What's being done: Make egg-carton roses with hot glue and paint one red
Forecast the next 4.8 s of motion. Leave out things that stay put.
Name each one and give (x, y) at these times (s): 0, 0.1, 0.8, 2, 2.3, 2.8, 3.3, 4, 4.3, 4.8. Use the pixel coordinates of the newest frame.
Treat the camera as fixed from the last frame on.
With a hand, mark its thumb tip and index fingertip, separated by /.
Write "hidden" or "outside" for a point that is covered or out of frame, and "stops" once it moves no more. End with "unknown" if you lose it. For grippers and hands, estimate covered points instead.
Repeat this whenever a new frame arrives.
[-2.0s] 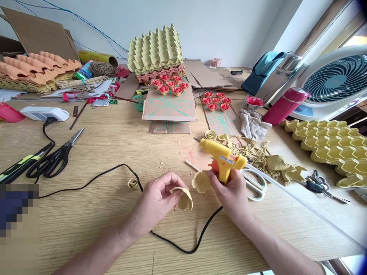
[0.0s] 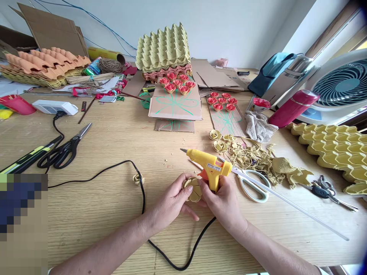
yellow hot glue gun: (210, 164) (210, 164) (216, 162) (211, 173) (207, 172) (215, 165) (208, 165) stops
yellow egg-carton petal cup: (190, 189) (190, 188) (187, 187) (190, 190) (190, 191) (190, 196) (189, 198) (189, 196) (190, 198) (191, 200)
left hand: (200, 185)/(203, 180) (200, 186)/(203, 181) (194, 187)/(196, 181) (194, 182)/(198, 180) (193, 181)/(202, 180) (198, 187)/(199, 187) (193, 191)/(193, 189) (185, 186)/(191, 186) (184, 185)/(191, 187) (184, 186)/(188, 191)

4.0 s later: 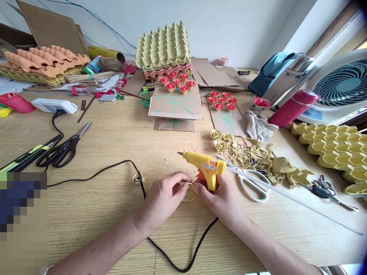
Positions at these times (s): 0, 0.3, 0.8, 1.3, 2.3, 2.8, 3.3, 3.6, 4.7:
yellow hot glue gun: (206, 164) (207, 164) (205, 165) (212, 162) (228, 156) (214, 172) (212, 173) (211, 175) (208, 178)
yellow egg-carton petal cup: (189, 191) (190, 193) (190, 195) (186, 188) (187, 172) (173, 155) stops
left hand: (186, 186)/(192, 186) (184, 185)/(191, 186) (184, 185)/(189, 190) (187, 179)/(182, 181) (187, 174)/(183, 182) (174, 161)/(170, 162) stops
right hand: (196, 183)/(197, 184) (196, 182)/(197, 180) (195, 182)/(198, 182) (199, 178)/(200, 179) (211, 171)/(210, 168) (217, 181)/(203, 188) (215, 185)/(206, 195) (213, 186)/(206, 198) (211, 189)/(207, 199)

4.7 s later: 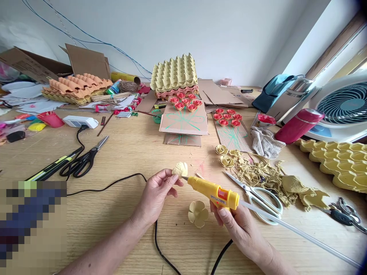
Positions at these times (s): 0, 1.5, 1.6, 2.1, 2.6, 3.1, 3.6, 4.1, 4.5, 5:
yellow hot glue gun: (216, 194) (219, 191) (219, 192) (220, 190) (220, 191) (217, 194) (219, 193) (217, 195) (215, 195) (225, 177)
yellow egg-carton petal cup: (180, 170) (181, 171) (181, 171) (181, 171) (181, 171) (181, 171) (180, 171) (181, 171) (180, 170) (164, 157)
left hand: (182, 175)/(179, 178) (179, 173)/(177, 174) (179, 174)/(177, 175) (180, 175)/(179, 176) (183, 175)/(180, 179) (183, 175)/(180, 179) (182, 175)/(180, 179) (184, 176)/(180, 180) (182, 175)/(179, 178) (164, 162)/(159, 162)
right hand: (219, 207)/(215, 218) (222, 205)/(219, 216) (222, 205)/(218, 216) (222, 205)/(220, 217) (222, 206)/(220, 218) (221, 209)/(223, 223) (222, 208)/(223, 221) (220, 209)/(220, 223) (219, 209)/(219, 222) (227, 185)/(218, 190)

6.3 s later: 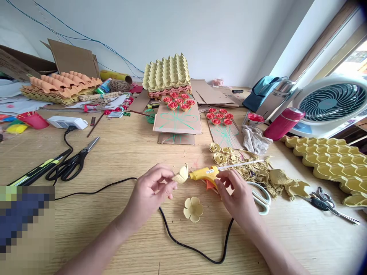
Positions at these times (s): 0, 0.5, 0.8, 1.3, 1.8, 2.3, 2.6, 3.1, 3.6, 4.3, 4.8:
yellow egg-carton petal cup: (181, 175) (200, 183) (208, 184) (203, 191) (214, 183) (199, 194) (196, 198) (196, 201) (196, 203) (196, 206) (191, 210)
yellow egg-carton petal cup: (193, 209) (193, 209) (193, 209) (189, 204) (188, 197) (186, 197) (187, 199) (188, 202) (188, 204) (190, 207) (189, 209)
left hand: (177, 181)/(177, 184) (188, 198)/(194, 191) (193, 227)/(198, 197) (191, 213)/(196, 198) (195, 213)/(196, 188) (195, 210)/(193, 188) (201, 215)/(198, 195) (201, 219)/(201, 199) (200, 220)/(202, 204) (194, 226)/(204, 202) (192, 207)/(203, 204)
right hand: (216, 180)/(215, 180) (212, 192)/(209, 194) (218, 195)/(216, 198) (215, 203)/(212, 205) (223, 196)/(221, 198) (211, 205)/(208, 209) (208, 208)/(207, 212) (209, 211)/(207, 216) (210, 210)/(205, 215) (209, 211)/(203, 216) (203, 217)/(198, 222)

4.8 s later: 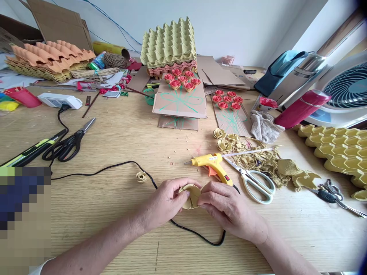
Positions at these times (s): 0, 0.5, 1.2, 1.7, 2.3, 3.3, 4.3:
yellow egg-carton petal cup: (191, 196) (188, 199) (189, 195) (188, 189) (194, 194) (193, 195) (193, 191)
left hand: (192, 193)/(203, 190) (188, 195)/(203, 185) (185, 193)/(199, 179) (187, 188)/(198, 178) (189, 198)/(202, 174) (190, 193)/(204, 173) (191, 179)/(200, 171)
right hand: (203, 204)/(198, 209) (197, 197)/(197, 196) (198, 189)/(198, 192) (198, 189)/(195, 190) (202, 185)/(201, 191) (202, 184)/(201, 186) (201, 187)/(199, 187)

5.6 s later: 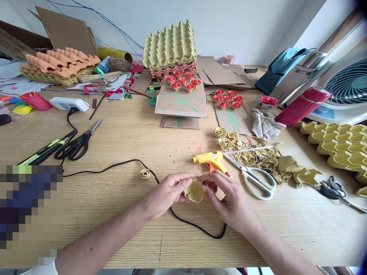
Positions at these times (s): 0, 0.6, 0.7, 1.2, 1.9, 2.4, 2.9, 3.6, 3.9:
yellow egg-carton petal cup: (195, 190) (191, 192) (191, 192) (187, 190) (188, 189) (190, 191) (191, 193) (188, 189) (189, 189)
yellow egg-carton petal cup: (193, 192) (191, 194) (191, 194) (188, 192) (188, 186) (190, 188) (189, 191) (188, 187) (189, 187)
left hand: (197, 179)/(205, 179) (194, 188)/(204, 186) (192, 188)/(202, 188) (191, 190)/(199, 191) (186, 186)/(192, 185) (188, 188)/(194, 190) (188, 191)/(196, 190) (187, 189)/(198, 192) (188, 188)/(199, 188)
right hand: (204, 186)/(198, 184) (206, 181)/(208, 189) (206, 182)/(208, 189) (204, 184)/(209, 191) (197, 191)/(201, 193) (198, 186)/(199, 195) (199, 187)/(200, 184) (195, 193)/(195, 191) (197, 193)/(197, 190)

